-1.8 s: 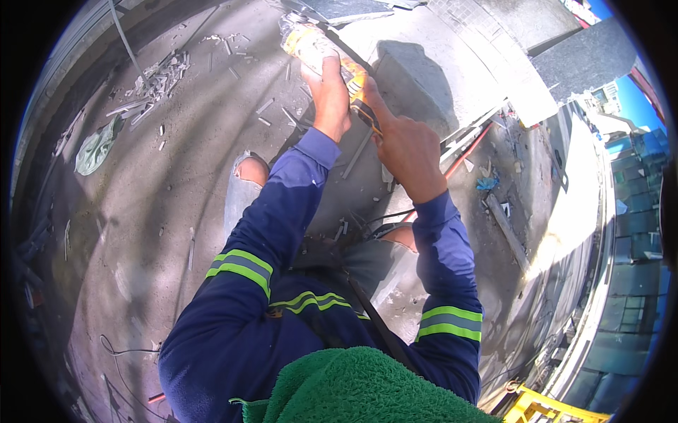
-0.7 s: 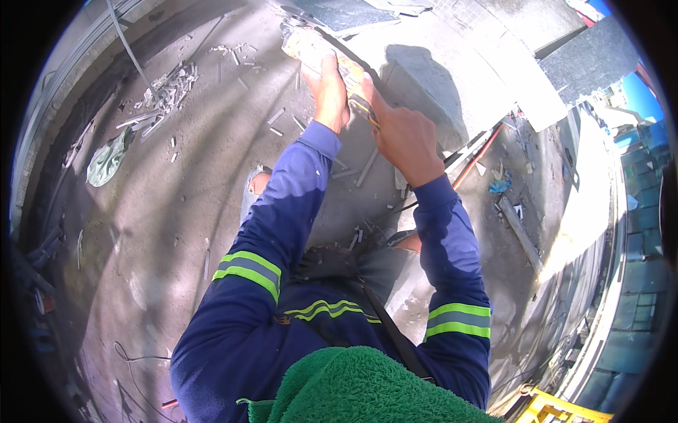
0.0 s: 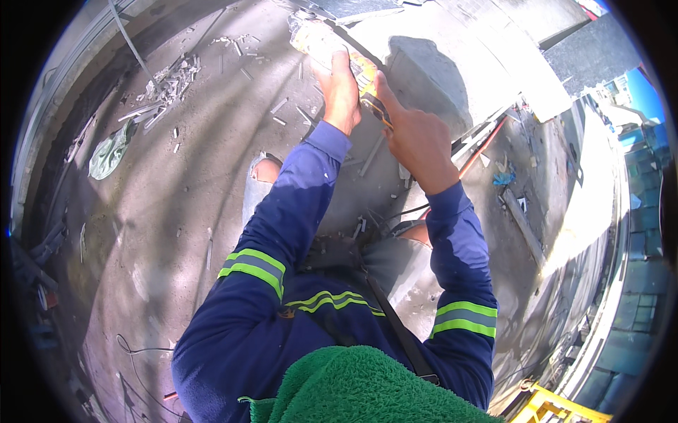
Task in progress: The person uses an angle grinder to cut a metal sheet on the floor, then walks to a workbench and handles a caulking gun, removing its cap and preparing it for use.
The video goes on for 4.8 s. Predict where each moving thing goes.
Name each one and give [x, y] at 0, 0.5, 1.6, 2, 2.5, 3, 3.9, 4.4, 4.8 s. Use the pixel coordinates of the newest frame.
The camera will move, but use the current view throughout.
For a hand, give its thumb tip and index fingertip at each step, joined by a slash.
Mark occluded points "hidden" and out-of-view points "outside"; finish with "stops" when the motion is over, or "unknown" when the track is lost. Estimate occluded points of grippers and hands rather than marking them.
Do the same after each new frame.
left hand: [341, 52]/[328, 47] [339, 50]/[325, 47] [331, 37]/[322, 33] [332, 45]/[326, 37] [330, 42]/[325, 35] [334, 47]/[332, 40] [328, 40]/[343, 38] stops
right hand: [388, 130]/[380, 77] [388, 127]/[379, 73] [377, 109]/[366, 61] [388, 114]/[370, 70] [389, 112]/[371, 68] [389, 119]/[375, 71] [383, 110]/[369, 63] [387, 116]/[373, 67] [381, 112]/[369, 62]

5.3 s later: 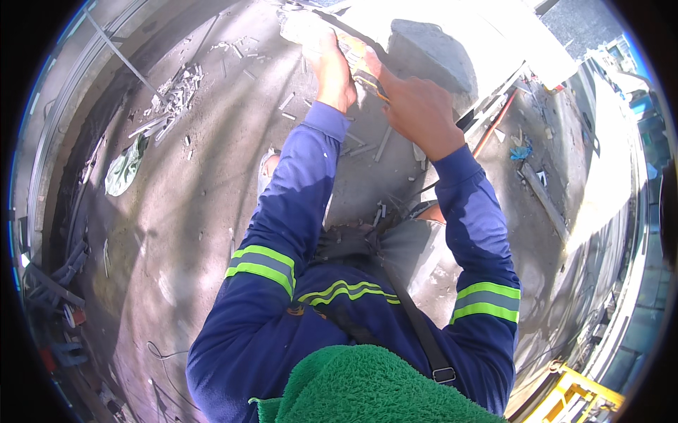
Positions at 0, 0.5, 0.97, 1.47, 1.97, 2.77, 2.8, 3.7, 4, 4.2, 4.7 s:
right hand: [391, 100]/[371, 55] [384, 99]/[368, 50] [386, 98]/[369, 51] [398, 102]/[374, 57] [389, 94]/[367, 50] [400, 106]/[374, 63] [399, 104]/[374, 62] [407, 109]/[377, 59] [401, 103]/[373, 55] [392, 94]/[368, 47] [404, 108]/[378, 60]

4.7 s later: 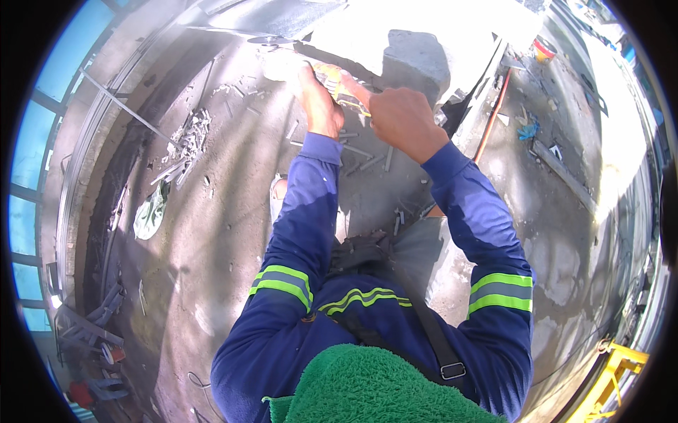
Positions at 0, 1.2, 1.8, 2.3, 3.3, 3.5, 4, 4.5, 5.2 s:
left hand: [304, 66]/[316, 59] [298, 64]/[320, 60] [298, 60]/[316, 58] [300, 62]/[318, 59] [313, 60]/[316, 57] [314, 59]/[318, 57] [317, 64]/[319, 60] [318, 64]/[321, 61] [305, 63]/[324, 63]
right hand: [382, 113]/[344, 75] [374, 108]/[342, 75] [368, 103]/[336, 69] [374, 105]/[342, 72] [374, 104]/[344, 67] [369, 99]/[340, 65] [377, 105]/[342, 70] [383, 108]/[343, 72] [368, 101]/[335, 67]

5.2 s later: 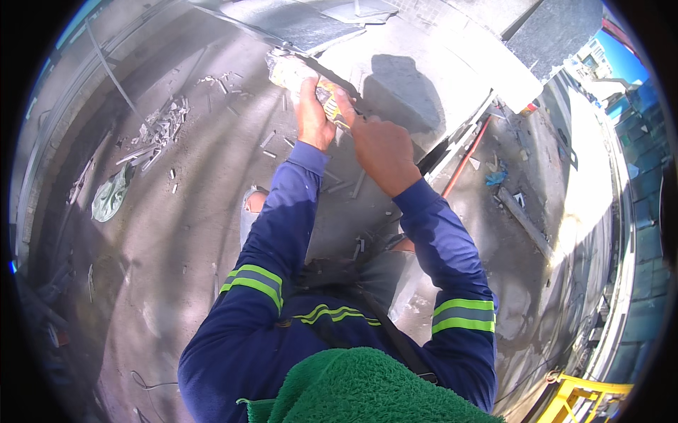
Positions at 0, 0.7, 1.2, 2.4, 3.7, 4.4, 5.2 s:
orange angle grinder: [318, 90] [334, 115] [313, 93] [319, 89] [318, 92] [320, 95] [326, 101]
left hand: [308, 78]/[326, 83] [328, 106]/[339, 108] [311, 83]/[319, 82] [317, 79]/[334, 81] [313, 80]/[337, 84] [314, 83]/[341, 88] [319, 88]/[343, 94]
right hand: [362, 133]/[340, 93] [378, 152]/[355, 119] [366, 142]/[339, 100] [374, 136]/[342, 97] [372, 141]/[343, 102] [373, 146]/[346, 104] [372, 153]/[347, 111]

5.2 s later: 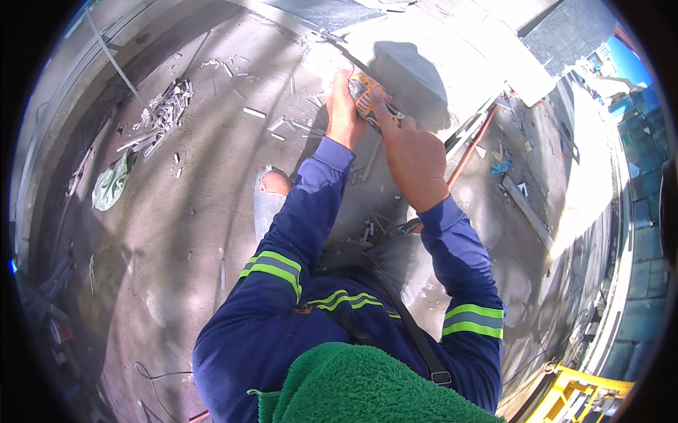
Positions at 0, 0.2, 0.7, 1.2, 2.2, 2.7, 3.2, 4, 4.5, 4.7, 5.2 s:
orange angle grinder: [353, 82] [349, 82] [318, 59] [281, 56] outside outside outside [300, 18] [474, 97] [611, 236] hidden
left hand: [345, 70]/[368, 77] [342, 69]/[363, 73] [307, 50]/[326, 55] [274, 52]/[302, 57] [169, 246]/[173, 253] [179, 244]/[186, 250] [175, 209]/[180, 217] [140, 135]/[145, 140] [163, 209]/[167, 213] [175, 201]/[177, 203] [261, 161]/[263, 162]
right hand: [399, 137]/[376, 94] [397, 135]/[374, 92] [359, 109]/[340, 72] [303, 112]/[308, 112] [334, 34]/[346, 35] [316, 15]/[327, 16] [306, 10]/[317, 12] [286, 58]/[303, 62] [453, 180]/[467, 185] [575, 335]/[582, 316] unknown

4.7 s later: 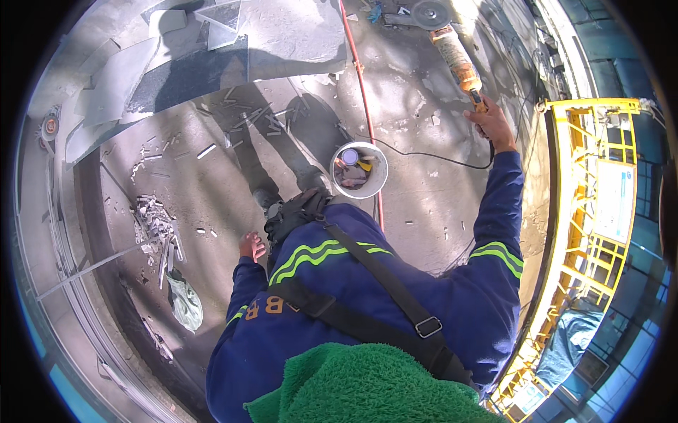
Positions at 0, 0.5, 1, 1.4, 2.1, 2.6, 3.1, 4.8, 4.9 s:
orange angle grinder: [458, 59] [579, 238] [446, 343] [390, 374] [290, 357] [197, 250] [156, 124] [154, 132] [152, 133]
left hand: [255, 232]/[255, 233] [274, 163]/[271, 163] [274, 175]/[273, 169] [211, 250]/[210, 248] [217, 274]/[216, 267] [151, 255]/[151, 250] [151, 276]/[152, 276] [125, 228]/[129, 227] [126, 229]/[129, 229]
right hand: [467, 112]/[471, 98] [546, 269]/[549, 274] [398, 364]/[403, 363] [344, 394]/[355, 388] [268, 384]/[278, 374] [202, 287]/[208, 286] [165, 163]/[169, 160] [153, 178]/[160, 175] [152, 180]/[159, 176]

